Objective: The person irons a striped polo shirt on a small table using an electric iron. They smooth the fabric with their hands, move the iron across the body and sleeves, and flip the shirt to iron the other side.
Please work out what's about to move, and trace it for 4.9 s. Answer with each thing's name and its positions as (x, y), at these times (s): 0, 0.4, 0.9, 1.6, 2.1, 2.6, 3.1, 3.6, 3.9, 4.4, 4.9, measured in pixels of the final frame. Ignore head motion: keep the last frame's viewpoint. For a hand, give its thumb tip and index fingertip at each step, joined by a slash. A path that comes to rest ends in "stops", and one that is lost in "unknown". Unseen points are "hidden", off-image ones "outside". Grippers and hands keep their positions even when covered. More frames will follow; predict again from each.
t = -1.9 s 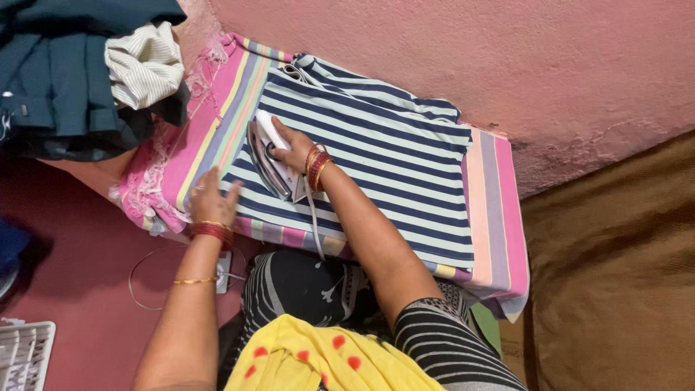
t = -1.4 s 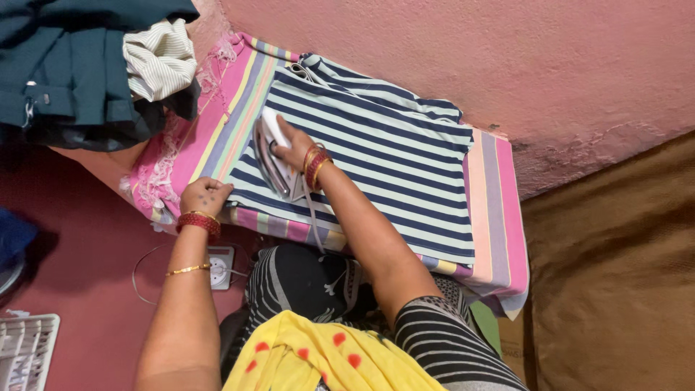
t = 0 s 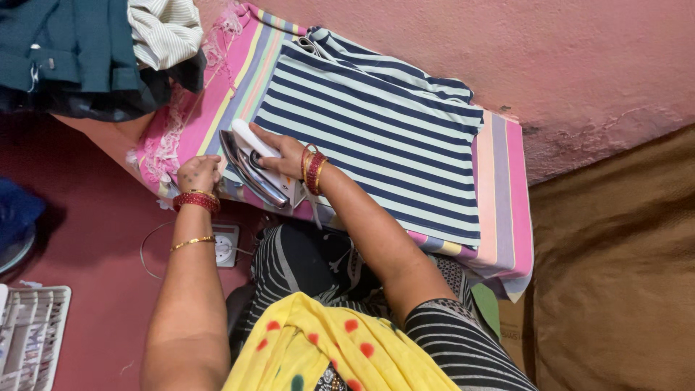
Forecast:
white and chrome electric iron: (258, 164) (256, 170) (296, 169) (301, 148) (297, 166) (289, 173) (297, 171) (324, 168) (318, 157) (278, 172) (298, 184)
left hand: (215, 160)/(219, 157) (203, 155)/(205, 151) (231, 141)/(231, 134) (259, 169)/(254, 137) (226, 150)/(223, 129) (208, 134)/(208, 119) (246, 138)/(246, 113) (265, 160)/(266, 136) (254, 161)/(263, 136) (211, 131)/(209, 116) (235, 133)/(233, 113)
right hand: (261, 163)/(250, 121) (260, 172)/(255, 132) (293, 161)/(297, 123) (302, 147)/(299, 106) (307, 165)/(284, 129) (302, 174)/(276, 138) (301, 171)/(288, 131) (328, 165)/(330, 135) (321, 153)/(327, 121) (282, 175)/(270, 136) (300, 178)/(302, 147)

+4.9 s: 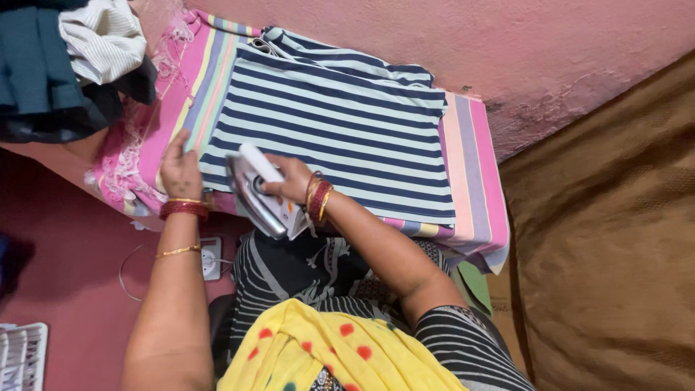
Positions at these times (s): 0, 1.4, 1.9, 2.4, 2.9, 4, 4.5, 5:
white and chrome electric iron: (264, 193) (290, 151) (313, 162) (340, 174) (375, 183) (421, 193) (434, 189) (445, 195)
left hand: (190, 153)/(185, 132) (222, 174)/(220, 153) (277, 184)/(274, 159) (276, 187)/(275, 164) (276, 189)/(276, 170) (269, 196)/(272, 174) (260, 189)/(263, 170) (273, 199)/(276, 179)
right hand: (264, 188)/(262, 155) (291, 144)/(300, 126) (313, 152)/(324, 138) (343, 167)/(354, 154) (376, 174)/(390, 158) (426, 185)/(437, 175) (437, 182)/(449, 166) (448, 190)/(458, 177)

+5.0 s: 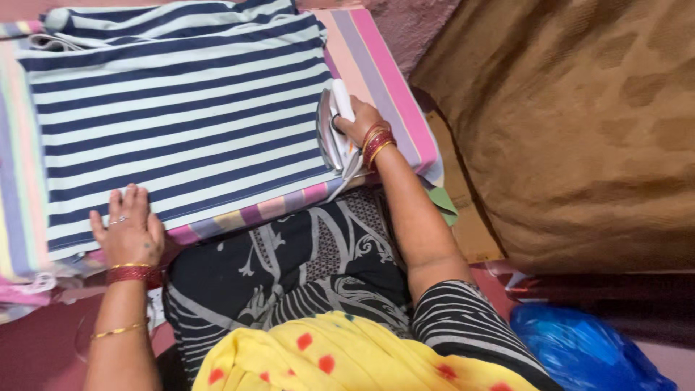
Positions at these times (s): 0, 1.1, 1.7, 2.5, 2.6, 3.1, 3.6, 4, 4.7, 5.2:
white and chrome electric iron: (339, 128) (326, 92) (322, 85) (317, 97) (315, 89) (304, 104) (296, 95) (287, 112) (273, 114) (268, 109)
right hand: (337, 121)/(345, 102) (323, 83)/(337, 53) (319, 77)/(336, 47) (316, 90)/(324, 59) (314, 81)/(323, 50) (300, 93)/(306, 57) (300, 90)/(304, 52) (292, 113)/(291, 75) (277, 112)/(275, 74) (265, 104)/(265, 71)

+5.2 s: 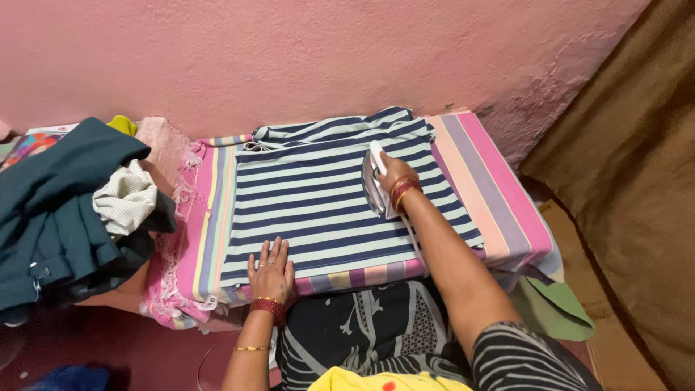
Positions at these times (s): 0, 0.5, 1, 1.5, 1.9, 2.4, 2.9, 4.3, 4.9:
white and chrome electric iron: (379, 181) (363, 180) (346, 203) (331, 191) (331, 212) (331, 212) (322, 212) (294, 194) (272, 191)
left hand: (289, 262)/(285, 241) (288, 262)/(283, 241) (286, 261)/(281, 240) (284, 261)/(280, 239) (286, 257)/(281, 237) (287, 242)/(282, 243) (323, 194)/(309, 192) (294, 182)/(276, 164) (274, 181)/(259, 166)
right hand: (377, 178)/(380, 153) (363, 173)/(366, 147) (347, 200)/(344, 172) (328, 187)/(327, 160) (374, 207)/(384, 189) (422, 216)/(428, 201) (415, 216)/(422, 204) (425, 227)/(424, 219) (426, 230)/(424, 222)

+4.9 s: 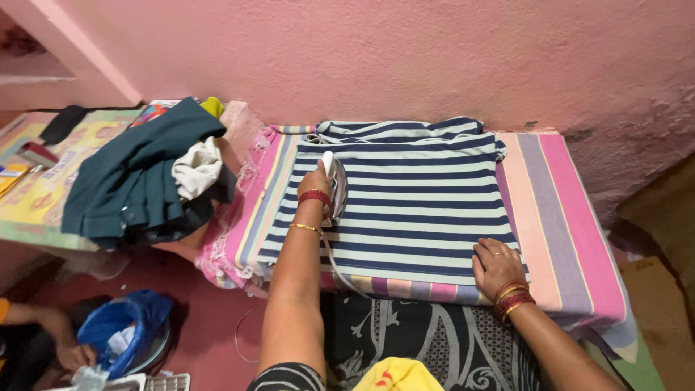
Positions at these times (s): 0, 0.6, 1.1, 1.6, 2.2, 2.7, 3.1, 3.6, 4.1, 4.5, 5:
white and chrome electric iron: (329, 188) (325, 191) (313, 181) (310, 208) (298, 181) (301, 186) (306, 185) (312, 189) (317, 185) (323, 189) (334, 188)
left hand: (331, 179)/(320, 163) (324, 180)/(314, 163) (313, 169)/(303, 155) (310, 197)/(298, 178) (298, 168)/(288, 158) (302, 177)/(289, 162) (307, 174)/(295, 158) (314, 178)/(302, 161) (319, 171)/(307, 155) (325, 178)/(313, 159) (336, 172)/(323, 158)
right hand: (476, 258)/(477, 248) (476, 254)/(478, 246) (477, 254)/(478, 246) (481, 254)/(483, 245) (481, 253)/(484, 246) (483, 255)/(486, 247) (484, 253)/(486, 245) (483, 251)/(485, 243) (482, 252)/(484, 244) (479, 244)/(482, 236) (489, 250)/(492, 241)

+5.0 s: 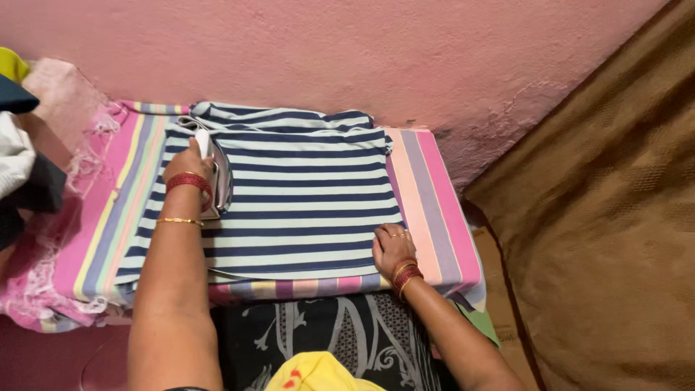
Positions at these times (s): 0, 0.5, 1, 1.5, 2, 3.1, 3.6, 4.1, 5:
white and chrome electric iron: (210, 176) (223, 184) (231, 184) (240, 177) (255, 187) (285, 191) (303, 181) (324, 189) (349, 180)
left hand: (213, 157)/(194, 139) (227, 170)/(209, 147) (236, 170)/(218, 149) (245, 163)/(229, 145) (259, 173)/(245, 151) (292, 176)/(276, 154) (311, 166)/(297, 142) (331, 176)/(319, 151) (360, 168)/(348, 143)
right hand: (377, 239)/(379, 230) (371, 238)/(373, 230) (371, 236)/(372, 228) (372, 237)/(373, 230) (373, 238)/(373, 231) (373, 238)/(374, 231) (374, 237)/(376, 230) (375, 237)/(376, 230) (400, 219)/(418, 207)

